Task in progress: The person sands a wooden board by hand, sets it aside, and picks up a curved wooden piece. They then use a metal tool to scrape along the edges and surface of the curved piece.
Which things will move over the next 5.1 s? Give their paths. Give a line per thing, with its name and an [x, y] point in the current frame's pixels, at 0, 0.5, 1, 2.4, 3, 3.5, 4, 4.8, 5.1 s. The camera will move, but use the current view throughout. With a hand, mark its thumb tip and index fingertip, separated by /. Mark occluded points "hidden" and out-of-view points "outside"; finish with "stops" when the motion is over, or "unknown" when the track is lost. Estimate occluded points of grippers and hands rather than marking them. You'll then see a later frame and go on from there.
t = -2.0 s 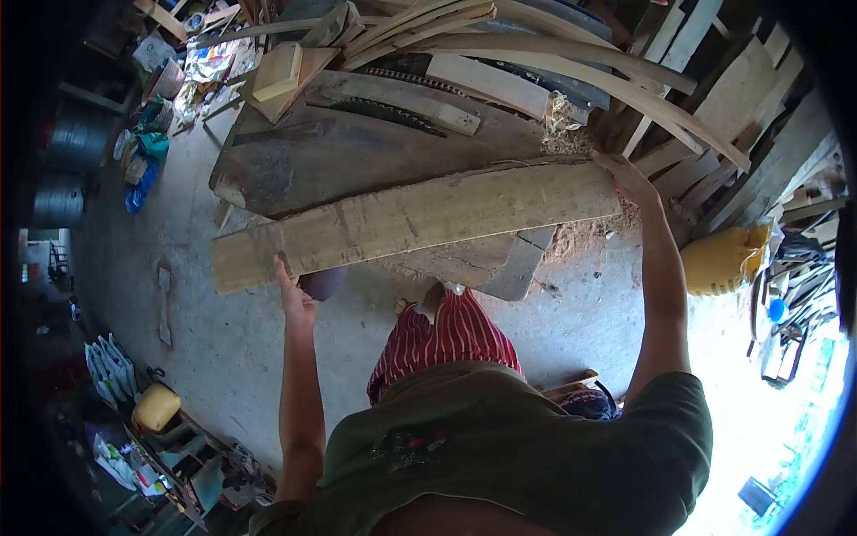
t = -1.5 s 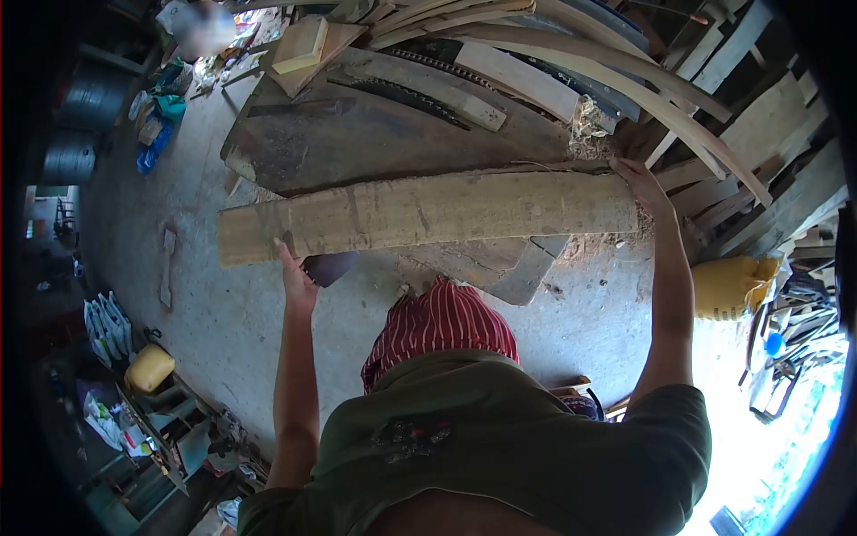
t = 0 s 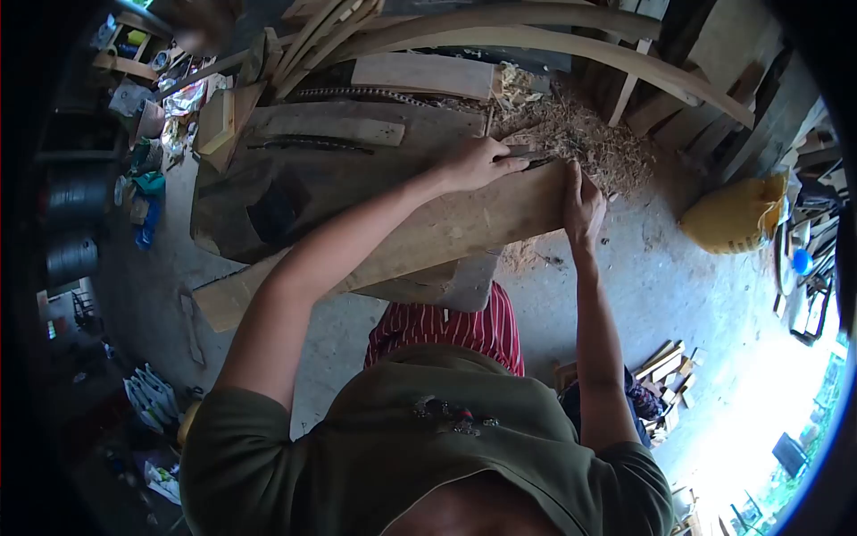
curved wooden plank: [422, 234] [424, 247] [404, 248] [408, 262] [379, 275] [378, 279] [376, 264] [430, 241] [457, 265]
long bark strip: [525, 155] [537, 159] [529, 154] [515, 158] [513, 202] [474, 179] [230, 269] [500, 166] [687, 206]
left hand: [525, 165]/[494, 171] [528, 172]/[499, 170] [518, 166]/[497, 158] [519, 188]/[499, 164] [491, 218]/[476, 192] [459, 226]/[441, 216] [179, 193]/[190, 196] unknown
right hand: [574, 162]/[569, 170] [583, 174]/[571, 177] [580, 144]/[558, 143] [597, 159]/[569, 157] [588, 157]/[566, 150] [592, 151]/[567, 144] [599, 165]/[572, 157] [608, 156]/[580, 142] [614, 182]/[642, 147]

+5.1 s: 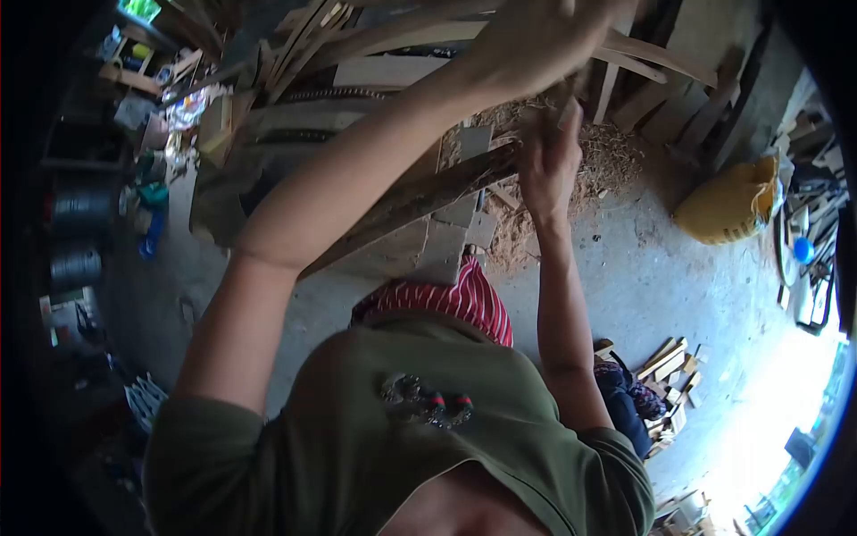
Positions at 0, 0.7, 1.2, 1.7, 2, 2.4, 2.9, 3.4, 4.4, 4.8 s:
curved wooden plank: [402, 212] [363, 221] [381, 203] [382, 197] [381, 196] [379, 194] [387, 195] [414, 199] hidden hidden
long bark strip: [569, 87] [575, 181] [529, 109] [529, 109] [529, 109] [529, 109] [529, 109] hidden hidden hidden
thin bark strip: hidden hidden hidden hidden hidden [513, 142] [523, 139] [541, 141] hidden hidden
left hand: [615, 3]/outside [438, 204]/[447, 154] [467, 183]/[478, 137] [481, 163]/[474, 138] [492, 157]/[491, 143] [492, 156]/[489, 145] [500, 155]/[497, 137] [535, 158]/[522, 139] unknown
right hand: [541, 120]/[569, 89] [576, 202]/[596, 201] [553, 129]/[549, 120] [548, 134]/[542, 118] [547, 144]/[537, 128] [544, 142]/[537, 128] [592, 123]/[561, 117] [600, 137]/[562, 128] unknown

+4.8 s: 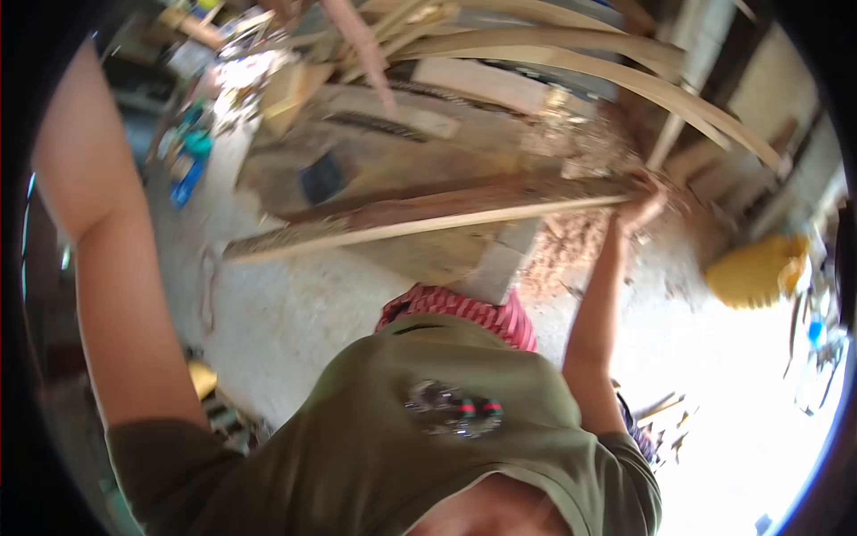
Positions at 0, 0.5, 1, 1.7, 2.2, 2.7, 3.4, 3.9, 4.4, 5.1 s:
curved wooden plank: hidden [476, 207] [425, 221] [405, 224] [427, 221] [441, 231] [419, 226] [413, 217] [403, 216] [409, 210]

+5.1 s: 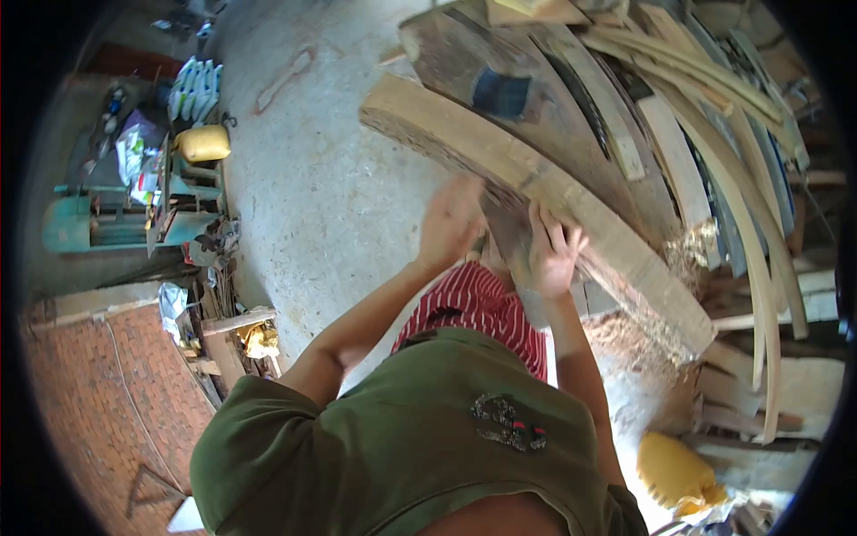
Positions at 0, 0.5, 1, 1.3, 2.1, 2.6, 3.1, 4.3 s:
curved wooden plank: [549, 194] [527, 175] [526, 178] [526, 178] [526, 178] [538, 195] [575, 224] [579, 219]
metal scraping blade: hidden hidden hidden hidden [476, 27] [612, 221] [650, 328] [652, 329]
left hand: [481, 220]/[480, 185] [478, 224]/[504, 207] [472, 202]/[491, 192] [460, 187]/[476, 180] [366, 123]/[350, 116] [516, 171]/[529, 151] [567, 193]/[577, 171] [627, 268]/[658, 263]
right hand: [532, 241]/[531, 213] [530, 232]/[526, 211] [611, 335]/[624, 313] [519, 216]/[516, 195] [495, 46]/[502, 31] [612, 270]/[629, 251] [617, 348]/[645, 333] [630, 307]/[647, 327]

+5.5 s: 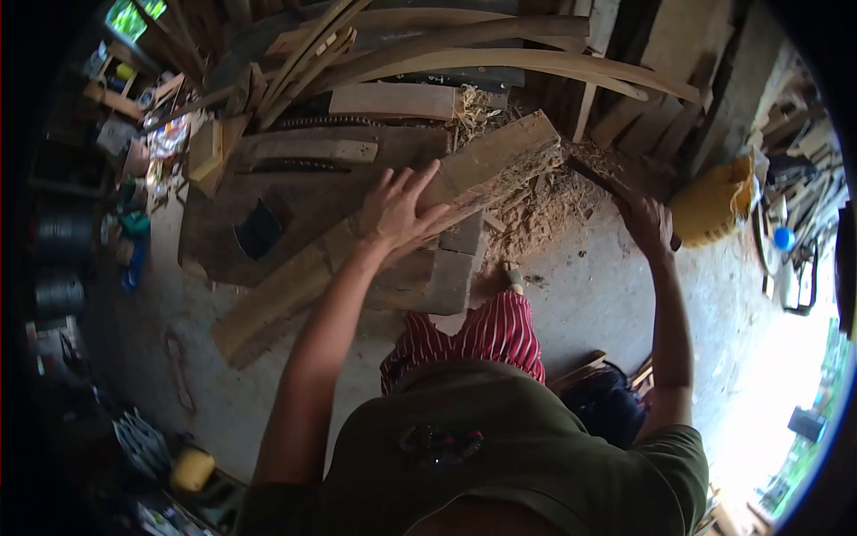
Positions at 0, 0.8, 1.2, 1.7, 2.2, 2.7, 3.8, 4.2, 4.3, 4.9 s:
curved wooden plank: [395, 228] [406, 213] [403, 212] [399, 217] [396, 218] [380, 232] [339, 249] [345, 235] [350, 232] [338, 252]
metal scraping blade: [613, 190] [601, 140] [593, 122] [591, 132] [590, 130] [540, 159] [262, 302] [326, 314] [321, 321] [306, 322]
left hand: [445, 206]/[434, 159] [441, 164]/[420, 165] [443, 165]/[421, 168] [443, 167]/[420, 170] [445, 165]/[420, 171] [433, 182]/[421, 177] [254, 342]/[263, 330] [214, 344]/[222, 334] [218, 344]/[227, 334] [220, 332]/[235, 329]
right hand: [615, 197]/[612, 176] [608, 130]/[585, 132] [600, 115]/[576, 120] [600, 130]/[584, 133] [594, 128]/[575, 125] [572, 160]/[546, 149] [291, 282]/[265, 293] [358, 307]/[321, 308] [357, 313]/[326, 313] [339, 321]/[301, 321]

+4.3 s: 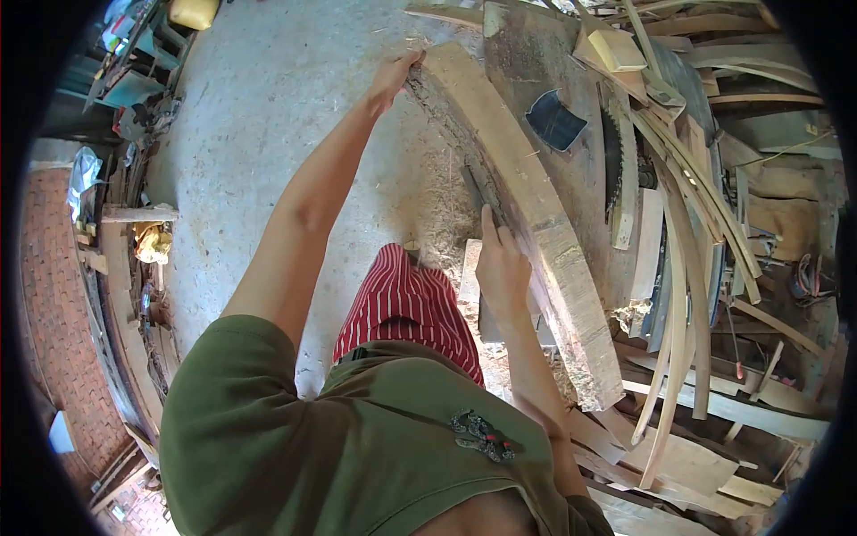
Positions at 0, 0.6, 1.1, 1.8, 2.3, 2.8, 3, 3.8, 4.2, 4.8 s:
curved wooden plank: [538, 208] [520, 190] [523, 192] [522, 194] [521, 196] [518, 193] [521, 192] [520, 187] [519, 197] [523, 199]
metal scraping blade: [482, 206] [482, 190] [470, 188] [452, 160] [445, 140] [448, 158] [446, 141] [435, 141] [416, 118] [412, 101]
left hand: [419, 52]/[426, 61] [439, 57]/[431, 71] [442, 54]/[443, 69] unknown
right hand: [497, 251]/[495, 215] [487, 231]/[488, 187] [478, 224]/[476, 181] [452, 201]/[459, 156] [452, 184]/[457, 140] [449, 198]/[449, 145] [453, 186]/[450, 140] [435, 191]/[443, 144] [430, 174]/[423, 123] [421, 152]/[423, 106]

